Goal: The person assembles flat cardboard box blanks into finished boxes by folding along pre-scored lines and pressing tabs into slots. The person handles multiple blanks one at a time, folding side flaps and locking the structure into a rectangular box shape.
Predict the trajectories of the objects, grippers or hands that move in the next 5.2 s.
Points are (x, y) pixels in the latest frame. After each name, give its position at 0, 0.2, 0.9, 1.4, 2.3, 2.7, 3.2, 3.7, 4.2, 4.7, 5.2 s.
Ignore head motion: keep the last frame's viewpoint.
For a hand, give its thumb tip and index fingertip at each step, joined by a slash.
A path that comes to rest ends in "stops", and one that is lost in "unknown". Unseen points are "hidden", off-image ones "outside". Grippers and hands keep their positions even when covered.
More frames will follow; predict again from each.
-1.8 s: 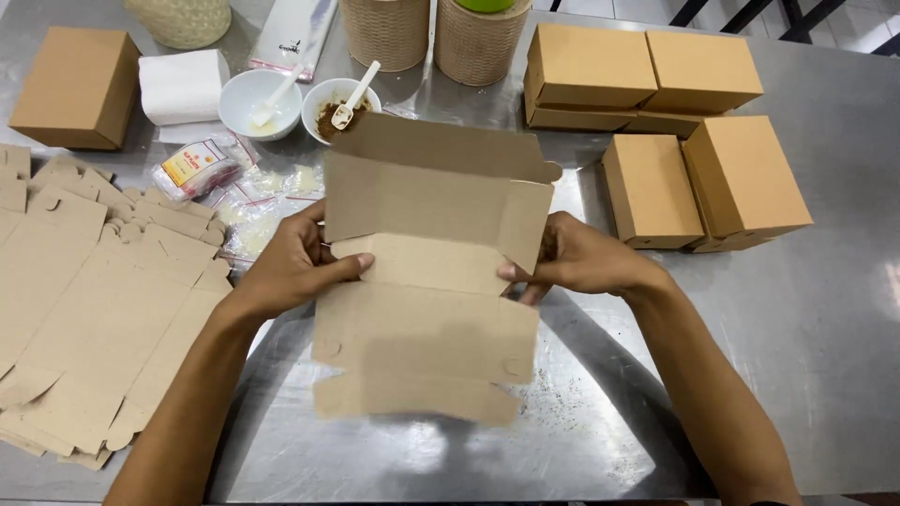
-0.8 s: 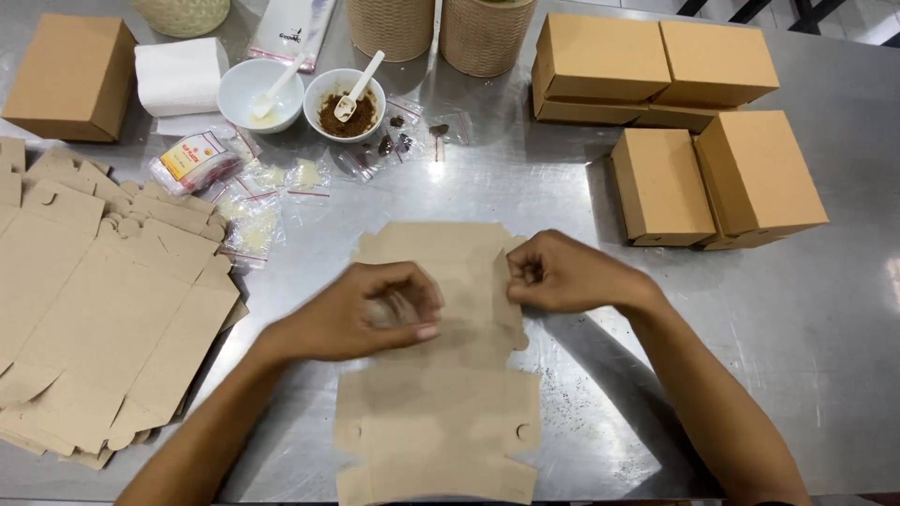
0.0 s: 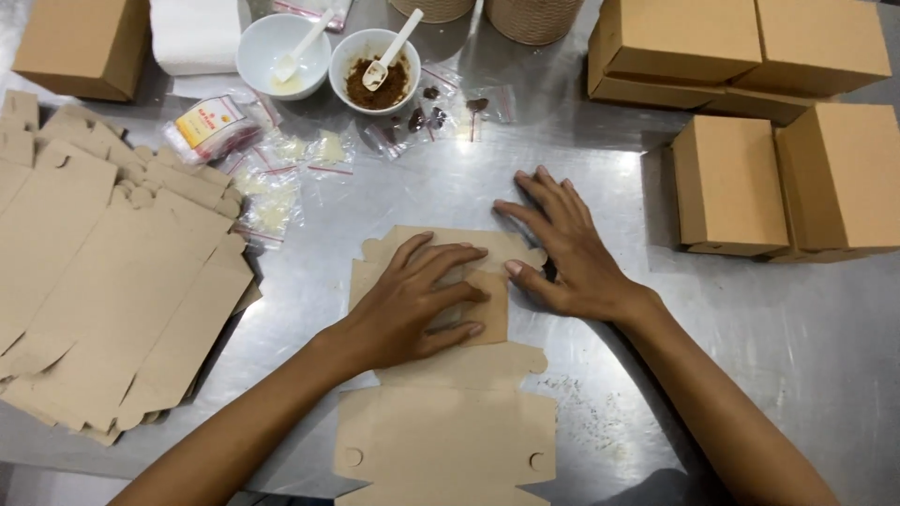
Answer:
left hand: (479, 332)/(478, 304) (477, 327)/(476, 303) (476, 325)/(482, 294) (477, 324)/(482, 282) (479, 326)/(487, 279) (478, 326)/(485, 281) (477, 326)/(484, 281) (478, 327)/(485, 280) (478, 325)/(489, 275) (479, 327)/(483, 272) (369, 245)/(358, 225)
right hand: (504, 264)/(493, 206) (506, 274)/(491, 208) (496, 325)/(486, 209) (492, 339)/(495, 192) (497, 281)/(500, 192) (493, 294)/(498, 196) (495, 337)/(493, 199) (490, 309)/(497, 194) unknown

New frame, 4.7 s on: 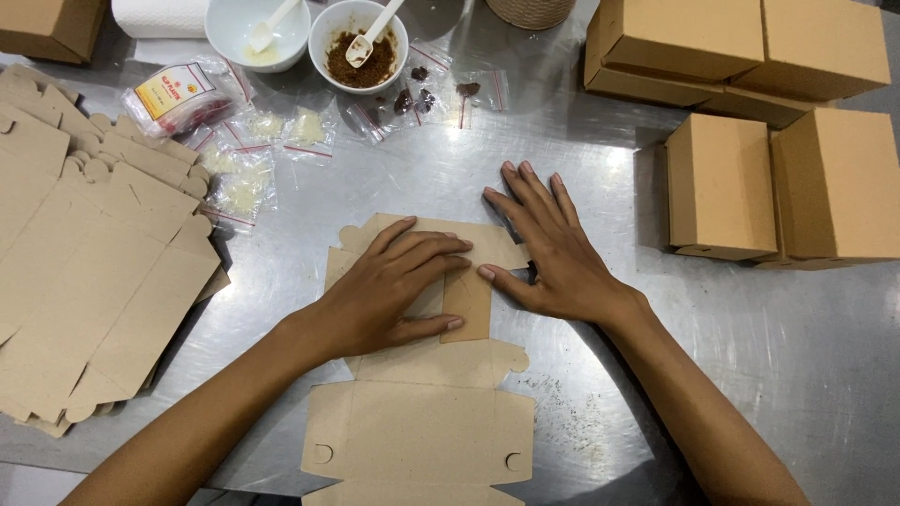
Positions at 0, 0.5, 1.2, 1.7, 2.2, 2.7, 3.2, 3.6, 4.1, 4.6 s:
left hand: (461, 324)/(468, 267) (348, 234)/(337, 212) (318, 299)/(325, 249) (353, 284)/(389, 255) (376, 271)/(396, 245) (369, 290)/(386, 239) (369, 328)/(392, 240) (366, 339)/(392, 242) (373, 307)/(390, 242) (373, 268)/(386, 236)
right hand: (482, 272)/(484, 190) (478, 305)/(481, 196) (469, 306)/(419, 276) (483, 310)/(421, 261) (479, 308)/(419, 284) (472, 308)/(415, 295) stops

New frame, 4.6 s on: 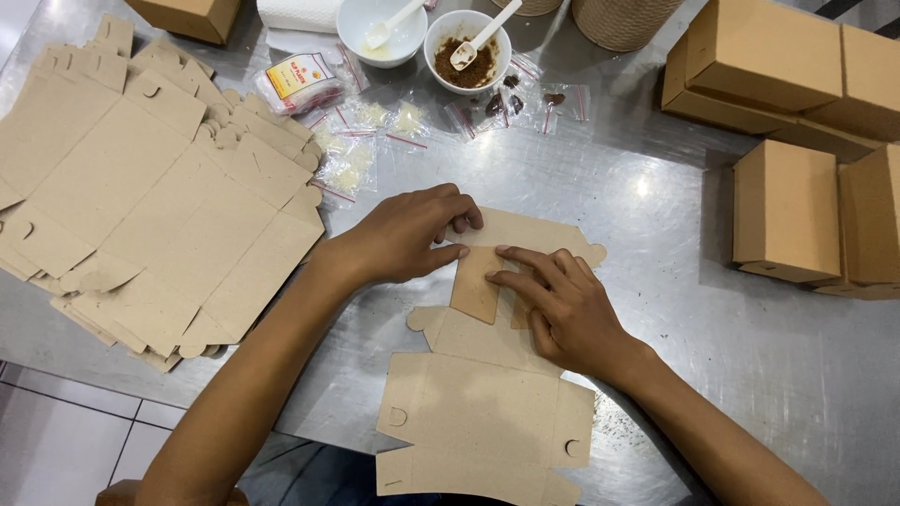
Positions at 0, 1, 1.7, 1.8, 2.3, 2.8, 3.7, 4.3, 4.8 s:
brown cardboard box blank: (492, 349) (491, 350) (491, 351) (492, 351) (492, 350) (492, 350) (493, 352) (499, 354) (554, 365)
left hand: (457, 250)/(471, 223) (456, 284)/(475, 228) (459, 247)/(473, 222) (457, 254)/(473, 224) (452, 281)/(474, 224) (451, 305)/(479, 226) (457, 256)/(475, 222) (449, 290)/(479, 240) (493, 280)/(494, 264)
right hand: (541, 298)/(491, 279) (539, 297)/(492, 278) (540, 298)/(492, 279) (541, 298)/(492, 278) (543, 298)/(491, 279) (544, 299)/(491, 279) (547, 298)/(493, 280) (543, 292)/(554, 299) (565, 297)/(574, 297)

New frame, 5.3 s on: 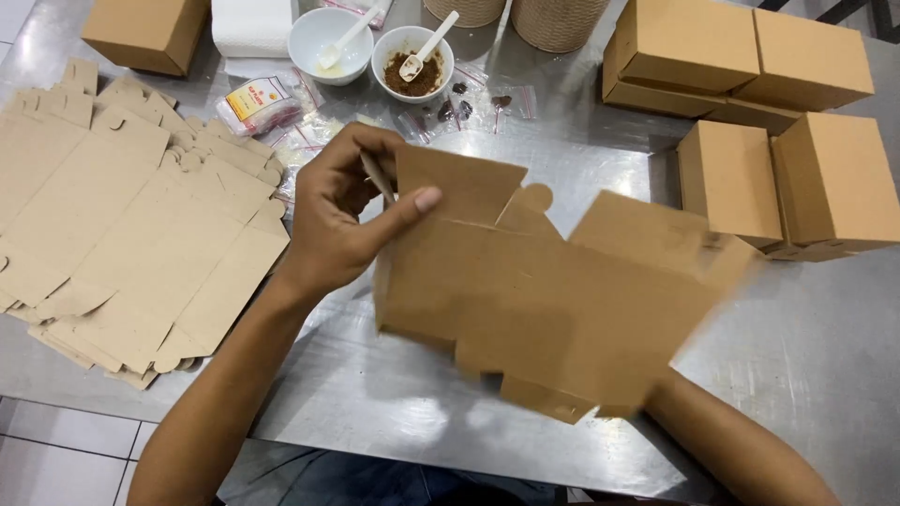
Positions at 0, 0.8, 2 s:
brown cardboard box blank: (541, 292) (532, 210) (502, 270)
left hand: (432, 201)/(407, 153) (443, 234)/(432, 174) (522, 386)/(552, 300)
right hand: (512, 279)/(490, 271) (600, 260)/(597, 234) (585, 316)/(566, 241)

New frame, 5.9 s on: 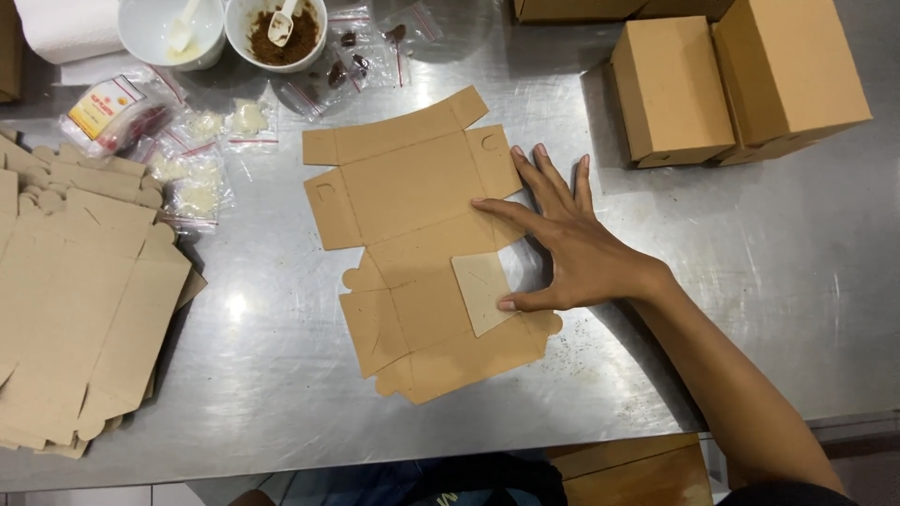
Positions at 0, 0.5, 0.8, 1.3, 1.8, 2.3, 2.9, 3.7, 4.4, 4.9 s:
brown cardboard box blank: (429, 250) (430, 252) (431, 251) (428, 247) (424, 247) (424, 248) (425, 247) (425, 247) (421, 253) (404, 248)
right hand: (502, 313)/(475, 203) (495, 276)/(474, 207) (493, 267)/(473, 205) (488, 254)/(472, 205) (491, 293)/(468, 203) (500, 321)/(471, 202) (487, 291)/(469, 203) (488, 261)/(472, 204) (468, 303)/(407, 288) (410, 311)/(363, 291)

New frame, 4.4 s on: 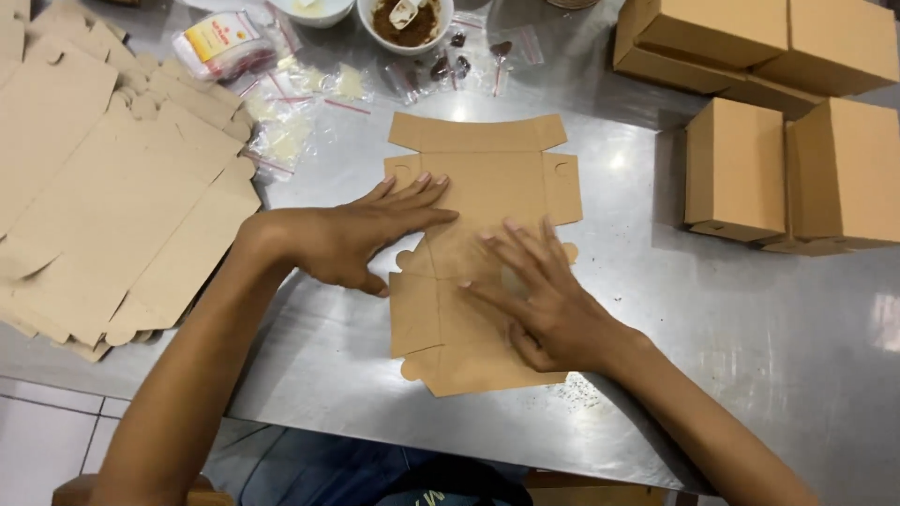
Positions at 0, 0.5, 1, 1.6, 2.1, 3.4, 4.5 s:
left hand: (381, 290)/(455, 214) (414, 333)/(385, 235) (413, 320)/(389, 268) (437, 329)/(390, 277) (434, 320)/(383, 271) (451, 355)/(454, 280) (442, 285)/(447, 177)
right hand: (513, 314)/(465, 284) (461, 306)/(423, 276) (459, 305)/(423, 276) (459, 308)/(422, 279) (457, 308)/(427, 268) (482, 311)/(456, 304) (469, 313)/(450, 309)

